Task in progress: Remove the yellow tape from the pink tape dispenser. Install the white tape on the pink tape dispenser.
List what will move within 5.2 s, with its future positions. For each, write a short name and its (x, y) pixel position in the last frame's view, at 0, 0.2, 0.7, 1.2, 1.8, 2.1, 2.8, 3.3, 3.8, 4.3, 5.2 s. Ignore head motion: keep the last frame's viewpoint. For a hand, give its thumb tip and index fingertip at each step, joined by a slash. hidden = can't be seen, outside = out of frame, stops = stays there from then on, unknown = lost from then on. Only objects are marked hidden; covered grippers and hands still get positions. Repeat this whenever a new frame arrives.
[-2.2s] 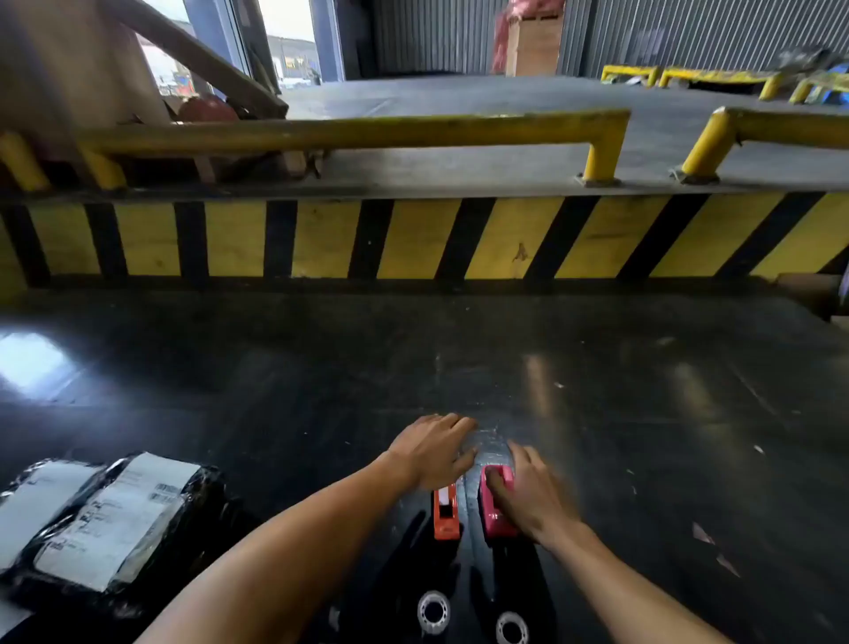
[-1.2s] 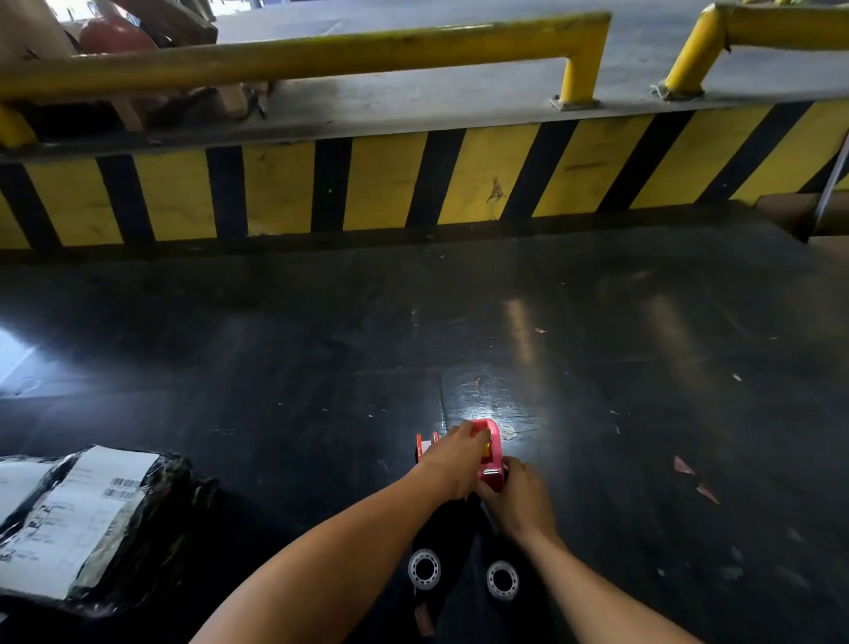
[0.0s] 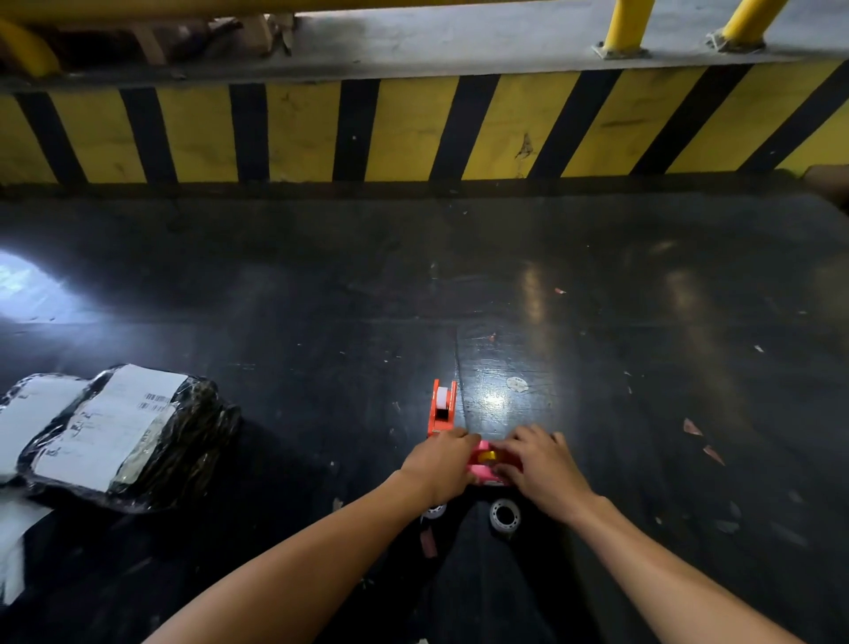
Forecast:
pink tape dispenser: (488, 465) (487, 467) (498, 470) (498, 485) (498, 485) (498, 485) (498, 485) (498, 485) (498, 485) (498, 485) (494, 467)
yellow tape roll: (488, 457) (487, 455) (502, 436) (541, 439) (572, 506) (576, 506) (576, 506) (576, 506) (576, 506) hidden hidden
white tape roll: (504, 515) (504, 515) (504, 515) (504, 515) (504, 515) (504, 514) (473, 454) (465, 460) (471, 479) (488, 462) (489, 457)
clear plastic tape spindle: hidden hidden (501, 435) (475, 440) (446, 472) (447, 468) (462, 450) (461, 460) (470, 480) (487, 462) hidden
left hand: (477, 470)/(473, 444) (473, 471)/(472, 446) (489, 458)/(479, 416) (480, 450)/(478, 432) (449, 471)/(447, 455) (450, 469)/(446, 454) (465, 459)/(464, 441) (462, 464)/(456, 453) (472, 480)/(458, 467) (486, 459)/(477, 447) (481, 453)/(484, 434)
right hand: (493, 461)/(486, 439) (497, 454)/(491, 445) (502, 437)/(505, 438) (531, 444)/(536, 446) (545, 498)/(556, 494) (497, 545)/(506, 517) (477, 455)/(476, 441) (474, 463)/(462, 444) (478, 480)/(473, 457) (493, 464)/(491, 449) (495, 464)/(497, 458)

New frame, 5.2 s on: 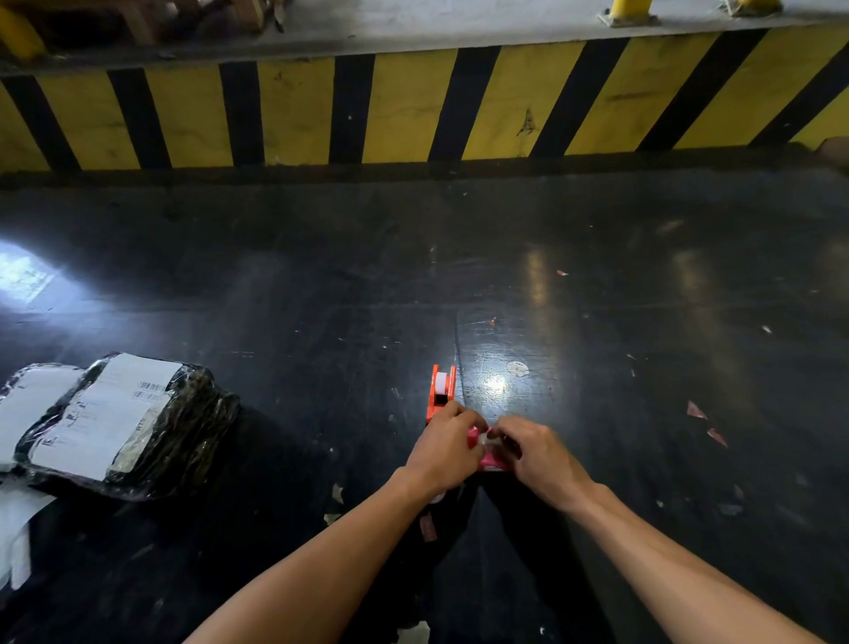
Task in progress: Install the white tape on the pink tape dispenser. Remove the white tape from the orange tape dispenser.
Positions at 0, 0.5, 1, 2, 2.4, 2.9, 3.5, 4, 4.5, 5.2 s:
pink tape dispenser: (490, 454) (498, 455) (501, 458) (501, 455) (501, 454) (503, 457) (498, 416) (513, 380) (517, 391) (517, 391)
white tape roll: (488, 442) (490, 440) (494, 443) (493, 441) (493, 441) (493, 442) (504, 413) (517, 377) stops
thin white tape roll: (440, 382) (440, 382) (440, 382) (440, 382) (440, 382) (440, 382) (440, 382) (440, 382) (444, 384) (465, 408)
orange tape dispenser body: (444, 393) (444, 393) (444, 393) (444, 393) (444, 393) (444, 393) (444, 393) (444, 393) (445, 401) (468, 427)
orange dispenser side cover: (432, 390) (432, 390) (432, 390) (432, 390) (432, 390) (432, 390) (432, 390) (432, 390) (435, 392) (405, 421)
left hand: (480, 438)/(483, 420) (487, 436)/(488, 425) (490, 442)/(488, 427) (491, 444)/(486, 427) (491, 442)/(487, 427) (488, 444)/(484, 428) (408, 449)/(383, 412) (411, 451)/(384, 413) (431, 409)/(447, 401) (410, 433)/(401, 423)
right hand: (494, 450)/(496, 444) (504, 440)/(498, 420) (503, 442)/(510, 417) (535, 459)/(540, 447) (538, 462)/(532, 455) (538, 438)/(526, 407) (492, 436)/(513, 419) (496, 387)/(536, 381) (447, 407)/(435, 391) (467, 431)/(472, 410)

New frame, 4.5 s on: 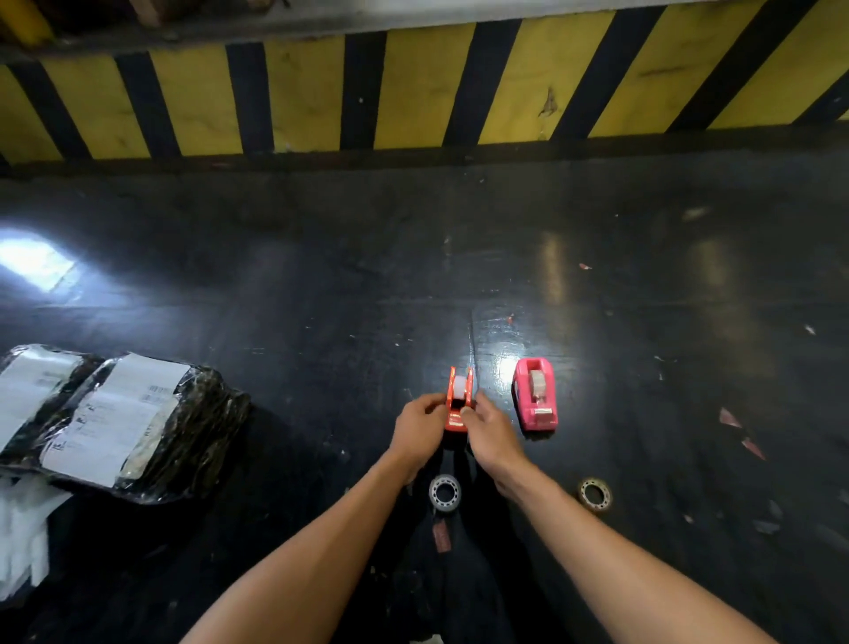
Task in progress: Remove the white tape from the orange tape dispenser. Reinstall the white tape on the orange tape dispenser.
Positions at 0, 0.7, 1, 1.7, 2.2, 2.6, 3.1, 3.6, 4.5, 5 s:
white tape roll: (444, 493) (444, 493) (444, 493) (444, 493) (444, 493) (448, 493) (443, 455) (437, 454) (453, 456) (480, 452)
thin white tape roll: (459, 386) (481, 413) (475, 419) (446, 426) (445, 450) stops
orange tape dispenser body: (460, 404) (484, 435) (483, 441) (476, 446) (489, 448) (485, 455) (484, 463) (477, 463) (474, 476) (481, 475)
orange dispenser side cover: (450, 397) (418, 431) (402, 438) (387, 451) stops
left hand: (446, 413)/(462, 405) (423, 439)/(414, 429) (399, 446)/(398, 439) (450, 427)/(445, 415) (452, 457)/(452, 428) (455, 496)/(452, 473) (447, 447)/(443, 436) (444, 444)/(439, 444) (464, 458)/(462, 440) (448, 442)/(442, 410)
right hand: (462, 412)/(450, 395) (483, 438)/(488, 416) (480, 444)/(484, 419) (475, 451)/(476, 427) (489, 453)/(491, 429) (485, 460)/(488, 436) (483, 468)/(485, 444) (475, 470)/(479, 443) (468, 487)/(473, 435) (477, 488)/(481, 436)

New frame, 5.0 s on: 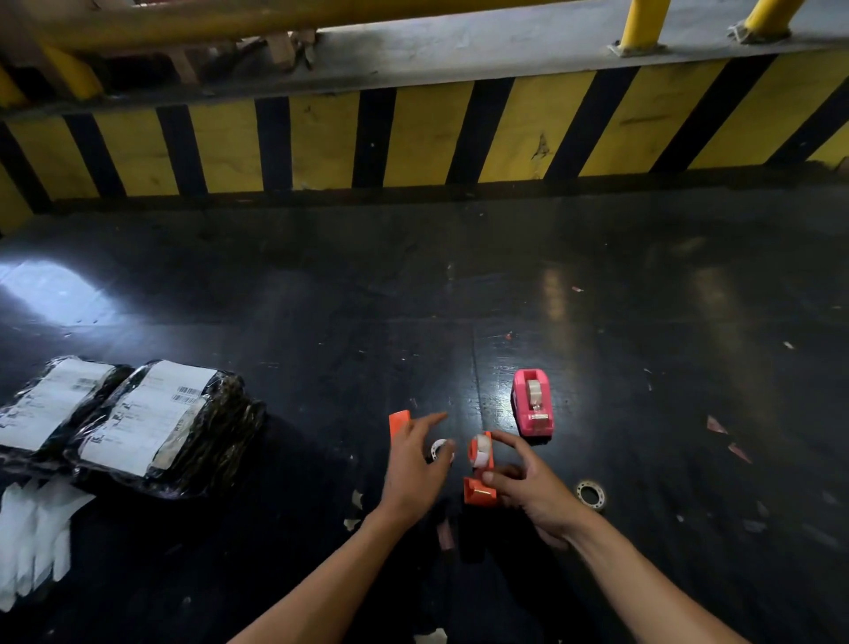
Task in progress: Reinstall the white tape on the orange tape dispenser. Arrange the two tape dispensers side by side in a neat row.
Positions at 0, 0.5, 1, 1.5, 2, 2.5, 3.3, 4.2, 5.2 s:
white tape roll: (480, 451) (487, 444) (466, 439) (465, 446) (461, 443) (457, 453) (461, 505) stops
orange tape dispenser body: (482, 473) (487, 466) (469, 462) (468, 467) (464, 464) (465, 470) (475, 509) stops
orange dispenser side cover: (399, 426) (406, 452) (441, 454) (444, 464) (444, 459) (446, 474) (461, 523) (466, 521) (473, 520)
left hand: (451, 441)/(445, 412) (412, 445)/(413, 417) (455, 443)/(447, 417) (456, 440)/(452, 422) (450, 434)/(450, 417) (452, 453)/(440, 445) (462, 523)/(460, 485) stops
right hand: (478, 483)/(482, 436) (485, 474)/(490, 423) (468, 472)/(466, 418) (469, 478)/(466, 424) (464, 472)/(464, 416) (465, 470)/(457, 456) (479, 494)/(474, 465) (498, 485)/(496, 470) (518, 509)/(517, 500)

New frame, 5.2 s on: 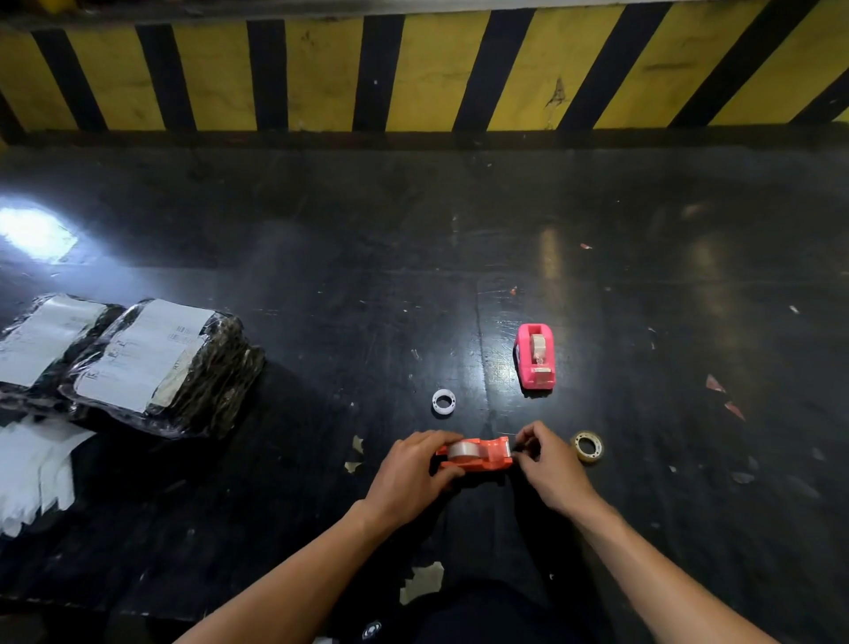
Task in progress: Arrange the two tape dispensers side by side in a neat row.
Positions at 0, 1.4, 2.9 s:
yellow tape roll: (586, 446) hidden (431, 356)
white tape roll: (464, 451) (483, 338) hidden
thin white tape roll: (443, 401) (443, 401) (410, 365)
orange tape dispenser body: (479, 454) (481, 359) (487, 354)
orange dispenser side cover: (474, 465) (474, 360) (475, 338)
left hand: (462, 467)/(462, 432) (408, 429)/(390, 394) (413, 366)/(408, 347)
right hand: (516, 456)/(516, 448) (464, 334)/(487, 319) (431, 371)/(429, 340)

